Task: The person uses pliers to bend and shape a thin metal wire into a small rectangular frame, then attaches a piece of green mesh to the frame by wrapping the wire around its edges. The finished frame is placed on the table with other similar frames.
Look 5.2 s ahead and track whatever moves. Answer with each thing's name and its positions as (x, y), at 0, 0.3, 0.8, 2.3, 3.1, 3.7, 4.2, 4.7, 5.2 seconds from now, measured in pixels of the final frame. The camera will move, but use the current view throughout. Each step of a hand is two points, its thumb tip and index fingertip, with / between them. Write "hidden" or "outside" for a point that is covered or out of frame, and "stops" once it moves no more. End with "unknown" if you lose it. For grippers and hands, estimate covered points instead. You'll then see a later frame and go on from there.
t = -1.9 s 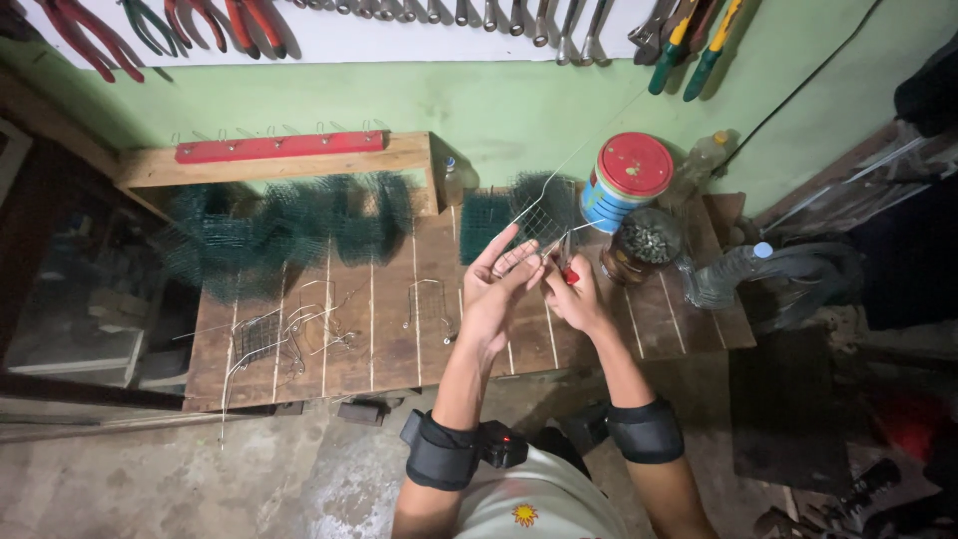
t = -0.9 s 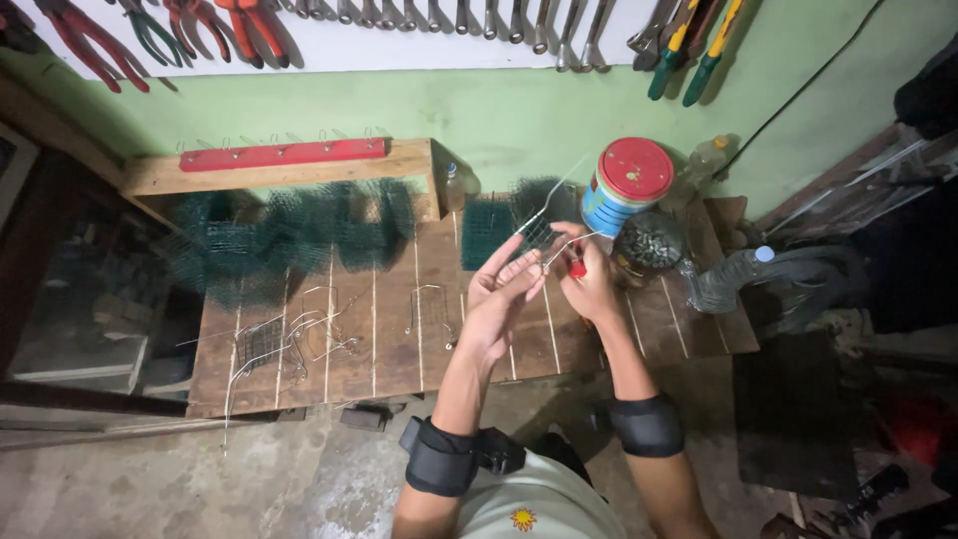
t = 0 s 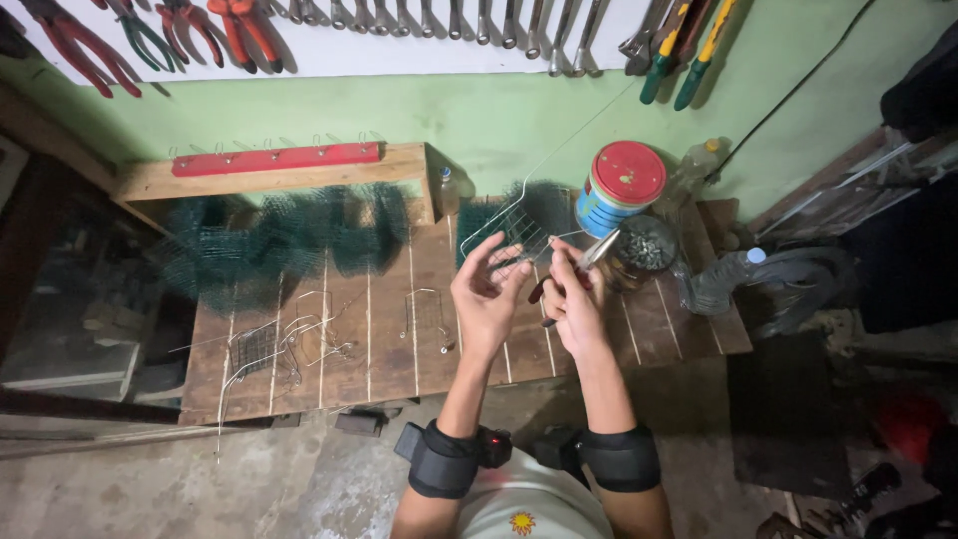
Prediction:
red-handled pliers: (582, 265) (589, 254) (628, 253) (740, 231) (755, 237) (742, 245) (719, 241) (723, 246) (699, 268)
bent wire frame with mesh: (522, 231) (528, 236) (561, 258) (683, 242) (697, 247) (661, 248) (640, 247) (636, 236) (638, 220)
left hand: (526, 268)/(502, 233) (535, 275)/(513, 242) (527, 266)/(496, 226) (663, 241)/(659, 221) (678, 247)/(674, 231) (642, 250)/(628, 232) (628, 261)/(613, 243) (624, 254)/(607, 241) (626, 245)/(608, 234)
right hand: (559, 256)/(549, 243) (561, 247)/(556, 249) (599, 250)/(598, 254) (710, 229)/(708, 230) (727, 234)/(721, 234) (713, 241)/(703, 233) (692, 234)/(685, 228) (690, 233)/(692, 226) (666, 255)/(680, 236)

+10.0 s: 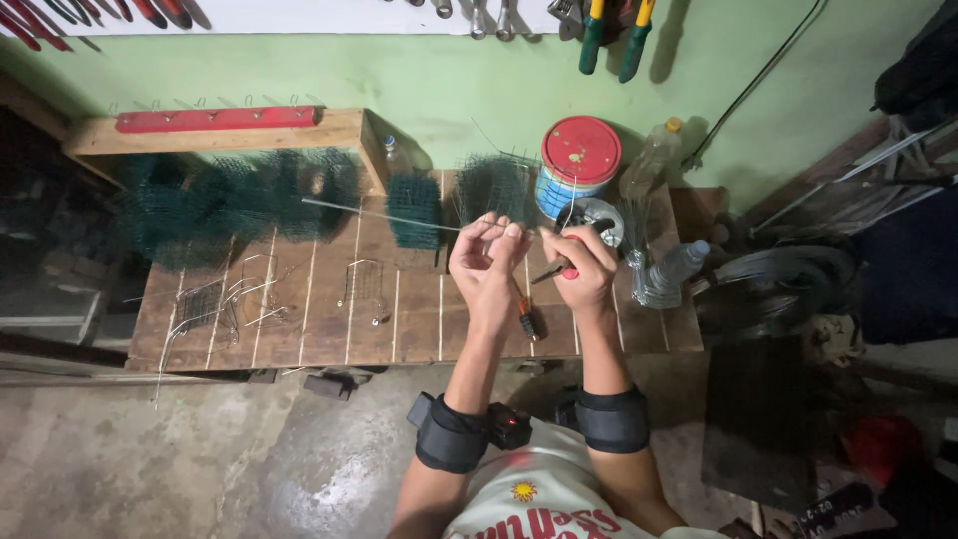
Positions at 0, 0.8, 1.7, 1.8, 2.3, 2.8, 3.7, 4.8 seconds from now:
red-handled pliers: (561, 269) (635, 232) (604, 238) (591, 251) (560, 265) (561, 262) (574, 269) (564, 243)
bent wire frame with mesh: (524, 201) (544, 230) (540, 218) (527, 211) (500, 193) (503, 200) (517, 198) (495, 224)
left hand: (510, 231)/(493, 217) (518, 235)/(508, 215) (513, 234)/(486, 211) (525, 235)/(513, 211) (510, 232)/(499, 201) (526, 242)/(517, 214) (532, 242)/(524, 219) (509, 250)/(504, 236)
right hand: (546, 237)/(548, 232) (600, 214)/(606, 194) (584, 213)/(588, 210) (571, 224)/(575, 216) (546, 242)/(545, 228) (546, 242)/(548, 231) (544, 252)/(553, 238) (530, 246)/(559, 232)

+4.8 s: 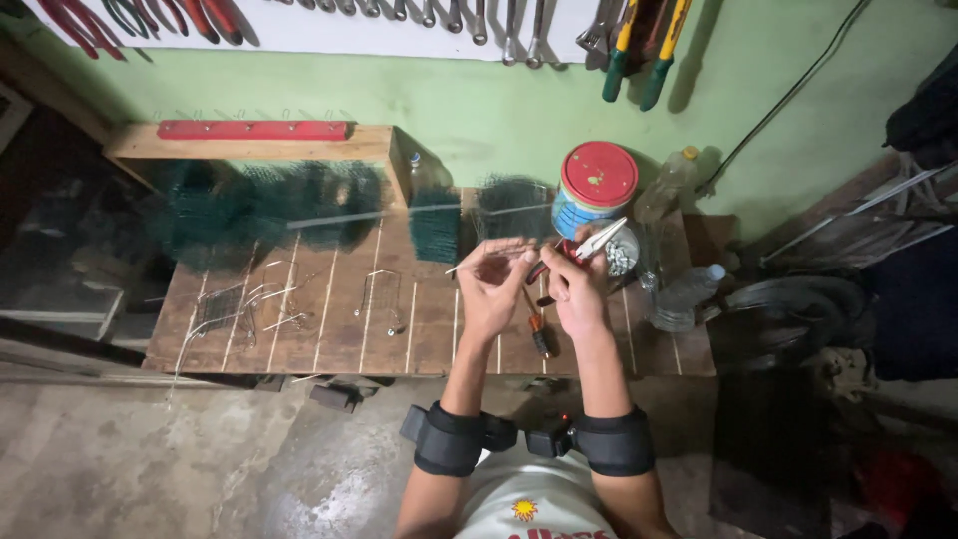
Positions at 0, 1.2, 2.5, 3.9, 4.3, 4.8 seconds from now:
red-handled pliers: (581, 250) (493, 251) (457, 261) (443, 254) stops
bent wire frame with mesh: (516, 229) (450, 211) (426, 213) (405, 209) stops
left hand: (529, 254)/(524, 241) (446, 240)/(431, 201) (428, 249)/(424, 220) (414, 243)/(403, 231) (404, 240)/(387, 235) (403, 241)/(386, 237)
right hand: (548, 252)/(576, 240) (466, 250)/(494, 235) (446, 257)/(456, 251) (435, 247)/(440, 246) (444, 259)/(458, 265) (441, 260)/(452, 277)

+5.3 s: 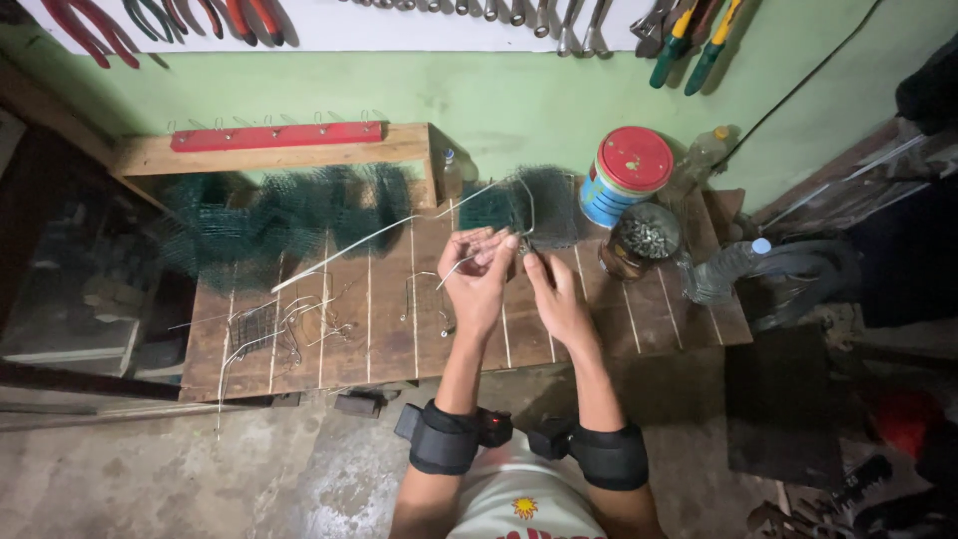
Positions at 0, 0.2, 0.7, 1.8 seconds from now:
red-handled pliers: (533, 253) (563, 262) (587, 266) (576, 259)
bent wire frame with mesh: (493, 214) (491, 211) (521, 220) (520, 221)
left hand: (512, 243)/(492, 233) (505, 241)/(487, 228) (534, 253)/(517, 236) (526, 249)/(509, 223)
right hand: (534, 254)/(530, 267) (540, 257)/(541, 266) (556, 253)/(555, 250) (561, 258)/(571, 251)

